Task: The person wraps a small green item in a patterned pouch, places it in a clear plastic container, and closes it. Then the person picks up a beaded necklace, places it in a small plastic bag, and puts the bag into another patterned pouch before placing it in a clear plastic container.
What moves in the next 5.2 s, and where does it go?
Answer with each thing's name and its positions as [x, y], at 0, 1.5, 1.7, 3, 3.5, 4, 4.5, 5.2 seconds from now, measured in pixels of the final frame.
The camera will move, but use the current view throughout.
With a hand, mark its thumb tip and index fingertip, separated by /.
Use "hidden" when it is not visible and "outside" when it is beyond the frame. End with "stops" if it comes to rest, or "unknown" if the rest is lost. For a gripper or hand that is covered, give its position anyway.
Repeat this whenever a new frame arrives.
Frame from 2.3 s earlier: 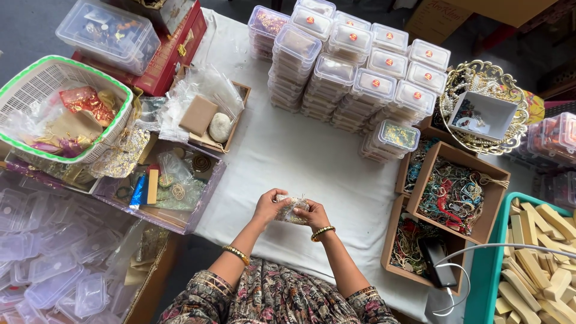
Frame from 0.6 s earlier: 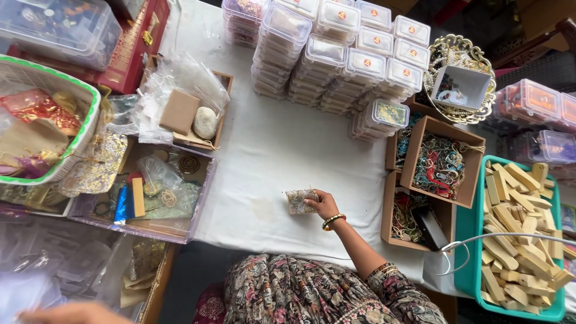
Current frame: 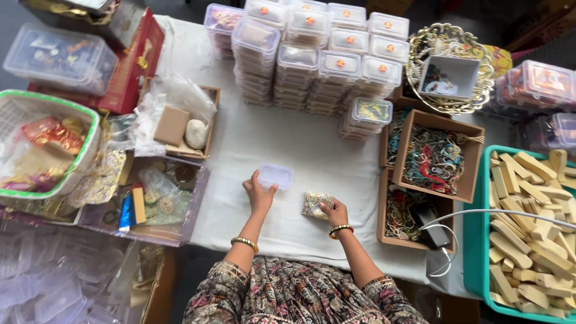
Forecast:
gold and silver patterned pouch: [316, 204] [315, 182] [325, 176] [322, 188] [306, 177] [302, 175] stops
small clear plastic container with hinged lid: [275, 176] [289, 185] [290, 182] [297, 175] [300, 171] stops
left hand: [276, 185]/[258, 168] [280, 191]/[271, 166] [283, 194]/[266, 170] [289, 182]/[287, 164] [292, 183]/[293, 156] [297, 183]/[299, 165] [295, 181]/[299, 167] [290, 177]/[301, 167]
right hand: [320, 203]/[321, 200] [323, 184]/[322, 181] [328, 179]/[332, 176] [323, 191]/[328, 191] [311, 175]/[315, 171] [302, 179]/[306, 172] [306, 185]/[305, 171] [310, 184]/[305, 170]

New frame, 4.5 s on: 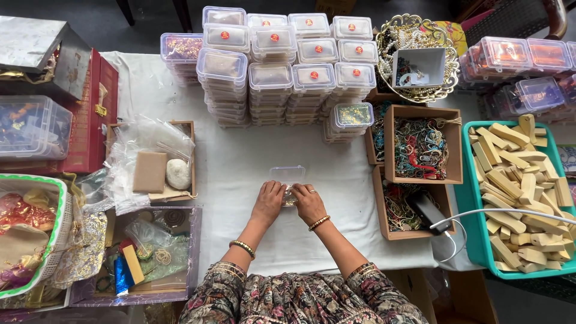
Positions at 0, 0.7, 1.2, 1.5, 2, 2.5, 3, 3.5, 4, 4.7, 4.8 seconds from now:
left hand: [283, 200]/[285, 185] [278, 198]/[286, 185] [281, 198]/[285, 192] [280, 198]/[287, 188] [280, 197]/[286, 189] [284, 204]/[290, 192] [287, 206]/[294, 190] [294, 197]/[297, 190] [278, 201]/[285, 197] [276, 207]/[284, 188] [276, 207]/[285, 188]
right hand: [296, 202]/[291, 188] [299, 200]/[291, 186] [297, 197]/[292, 189] [298, 199]/[293, 189] [298, 194]/[295, 192] [306, 186]/[305, 175] [301, 181]/[299, 168] [302, 184]/[301, 173] [305, 188]/[301, 181] [294, 209]/[293, 194] [294, 208]/[290, 190]

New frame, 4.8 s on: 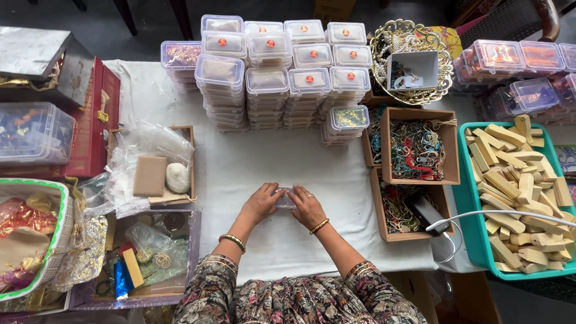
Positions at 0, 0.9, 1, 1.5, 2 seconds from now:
left hand: [274, 208]/[283, 190] [269, 206]/[284, 189] [269, 206]/[283, 189] [284, 210]/[277, 184] [276, 196]/[266, 184]
right hand: [292, 209]/[289, 192] [293, 210]/[288, 193] [293, 210]/[288, 193] [285, 213]/[292, 186] [296, 197]/[302, 182]

